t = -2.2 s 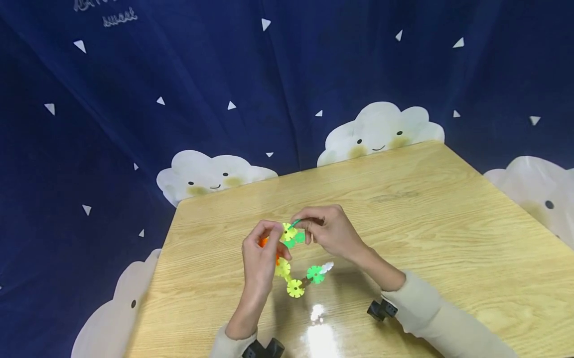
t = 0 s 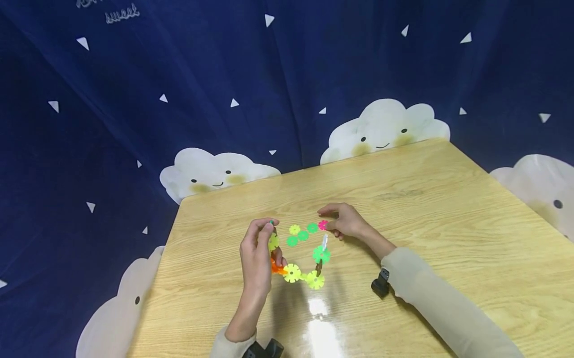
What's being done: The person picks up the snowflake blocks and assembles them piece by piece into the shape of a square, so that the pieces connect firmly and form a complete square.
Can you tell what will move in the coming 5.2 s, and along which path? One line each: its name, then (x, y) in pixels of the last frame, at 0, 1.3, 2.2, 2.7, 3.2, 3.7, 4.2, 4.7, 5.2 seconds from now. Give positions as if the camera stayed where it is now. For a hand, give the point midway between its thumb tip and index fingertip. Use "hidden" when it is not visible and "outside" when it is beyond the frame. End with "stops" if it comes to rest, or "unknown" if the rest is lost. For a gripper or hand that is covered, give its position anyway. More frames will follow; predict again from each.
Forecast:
multicolored snowflake block assembly: (298, 263) (301, 262) (305, 266) (304, 268) (303, 271) (306, 264) (309, 266) (303, 262) (293, 257)
pink snowflake block: (323, 225) (318, 212) (298, 211) (295, 217) (295, 220) (291, 221) (284, 228) (278, 226) (267, 223)
left hand: (278, 225) (293, 221) (300, 225) (300, 225) (299, 227) (300, 228) (293, 222) (287, 221) (277, 219)
right hand: (324, 220) (317, 211) (298, 209) (298, 214) (298, 220) (292, 221) (288, 223) (302, 202) (308, 197)

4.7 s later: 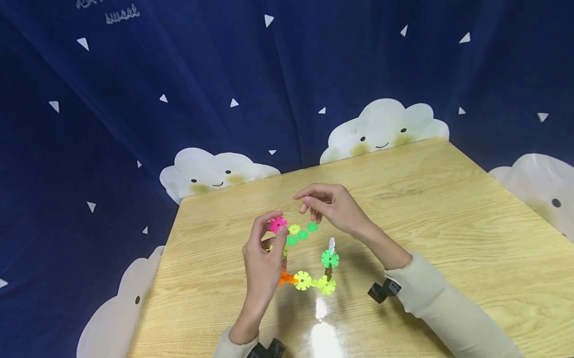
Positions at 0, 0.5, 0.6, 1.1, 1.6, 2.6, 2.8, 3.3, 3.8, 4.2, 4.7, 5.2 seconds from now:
multicolored snowflake block assembly: (302, 261) (293, 256) (290, 255) (278, 253) (277, 253) (282, 254) (285, 255) (294, 255) (300, 256) stops
pink snowflake block: (278, 225) (267, 223) (263, 222) (250, 221) (249, 221) (256, 222) (258, 222) (267, 220) (273, 221) (273, 221) (275, 225) (271, 228)
green snowflake block: (312, 227) (312, 227) (312, 227) (312, 227) (311, 228) (317, 224) (314, 218) (295, 214) (290, 218) (287, 219) (287, 226) (281, 228)
left hand: (287, 220) (276, 218) (273, 218) (259, 217) (258, 217) (264, 218) (267, 218) (275, 218) (281, 218) (281, 217) (284, 220) (283, 223)
right hand: (302, 201) (308, 197) (309, 198) (314, 217) (313, 227) (317, 225) (313, 219) (300, 212) (296, 216) (294, 221) (295, 225) (288, 226)

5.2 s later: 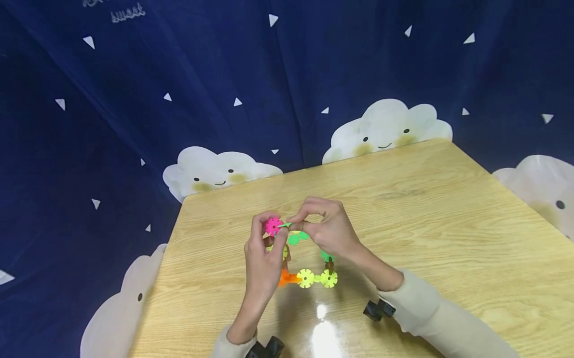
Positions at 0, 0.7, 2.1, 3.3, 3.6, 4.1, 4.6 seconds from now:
multicolored snowflake block assembly: (301, 258) (267, 253) (255, 251) (269, 252) (280, 252) (287, 252) (287, 252)
pink snowflake block: (274, 227) (237, 225) (223, 226) (237, 226) (247, 226) (255, 226) (254, 225)
green snowflake block: (285, 226) hidden (238, 223) (251, 224) (262, 224) (269, 224) (269, 224)
green snowflake block: (305, 235) (305, 235) (310, 237) (301, 204) (285, 213) (283, 216) (280, 219)
left hand: (286, 222) (252, 218) (236, 218) (249, 218) (260, 218) (268, 218) (267, 219)
right hand: (291, 225) (301, 205) (308, 240) (300, 202) (287, 209) (287, 210) (287, 215)

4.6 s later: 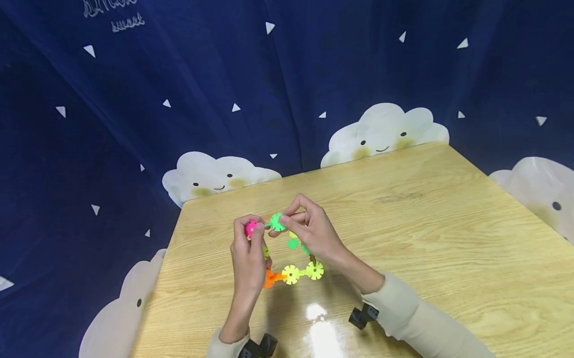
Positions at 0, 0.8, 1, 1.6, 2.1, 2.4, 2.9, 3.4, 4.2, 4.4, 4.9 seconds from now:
multicolored snowflake block assembly: (284, 255) (286, 255) (286, 256) (281, 263) (269, 265) (266, 264) (266, 262) (270, 262) (274, 261) stops
pink snowflake block: (252, 229) (256, 230) (255, 235) (250, 244) (239, 245) (234, 243) (234, 242) (238, 242) (242, 240) stops
green snowflake block: (266, 227) (267, 227) (266, 229) (260, 238) (249, 238) (245, 237) (245, 236) (249, 235) (253, 233) stops
green snowflake block: (277, 222) (276, 224) (275, 226) (271, 231) (260, 232) (257, 231) (256, 230) (260, 229) (264, 227) stops
yellow snowflake block: (293, 235) (293, 235) (293, 235) (293, 235) (293, 235) (294, 233) (298, 235) (305, 237) (285, 217) stops
left hand: (265, 223) (268, 224) (273, 223) (278, 230) (267, 233) (264, 234) (262, 231) (266, 231) (270, 229) stops
right hand: (284, 218) (284, 220) (282, 222) (279, 221) (294, 220) (298, 229) (301, 235) (306, 236) (290, 215) stops

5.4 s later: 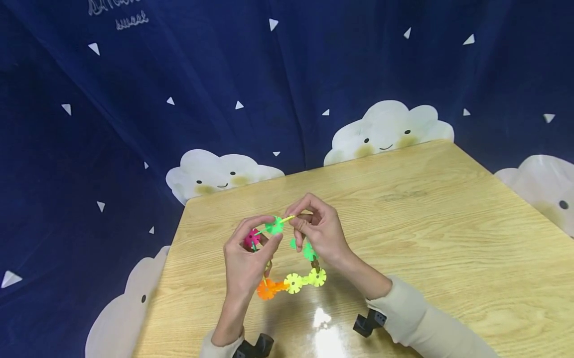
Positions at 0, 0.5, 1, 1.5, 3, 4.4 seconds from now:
multicolored snowflake block assembly: (284, 260) (285, 261) (286, 262) (288, 268) (264, 267) (277, 267)
pink snowflake block: (252, 238) (252, 240) (253, 240) (251, 249) (224, 252) (240, 251)
green snowflake block: (262, 232) (261, 234) (262, 235) (259, 244) (233, 247) hidden
green snowflake block: (274, 225) (273, 227) (275, 228) (268, 235) (240, 237) (255, 237)
yellow snowflake block: (287, 219) (287, 221) (287, 222) (278, 228) (252, 226) (267, 227)
green snowflake block: (294, 244) (294, 244) (294, 244) (294, 244) (297, 242) (295, 216)
left hand: (281, 227) (280, 229) (282, 233) (281, 229) (254, 230) (269, 231)
right hand: (294, 219) (292, 221) (293, 223) (284, 225) (297, 241) (296, 213)

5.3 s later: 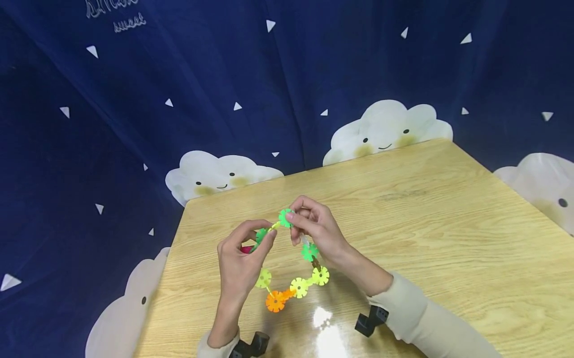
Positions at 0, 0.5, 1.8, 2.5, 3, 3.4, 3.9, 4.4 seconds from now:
multicolored snowflake block assembly: (284, 264) (286, 268) (283, 250) (282, 236) (294, 243) (294, 244) (301, 245) (306, 246)
dark green snowflake block: hidden hidden hidden (267, 256) (282, 268) (284, 268) (292, 269) (299, 271)
pink snowflake block: (247, 250) (250, 253) (242, 249) (247, 249) (275, 269) (277, 268) hidden hidden
green snowflake block: (262, 237) (266, 240) (253, 231) (253, 226) (262, 246) (263, 246) (273, 249) hidden
yellow snowflake block: (274, 227) (278, 232) (263, 219) (259, 214) (265, 238) (268, 238) (274, 243) (279, 245)
green snowflake block: (286, 218) (287, 225) (270, 209) (262, 202) (264, 227) (266, 227) (272, 231) (277, 232)
left hand: (276, 229) (281, 233) (266, 222) (258, 219) (278, 218) (281, 219) (289, 224) (294, 227)
right hand: (290, 218) (292, 224) (303, 214) (307, 209) (306, 212) (301, 220) (303, 225) (305, 228)

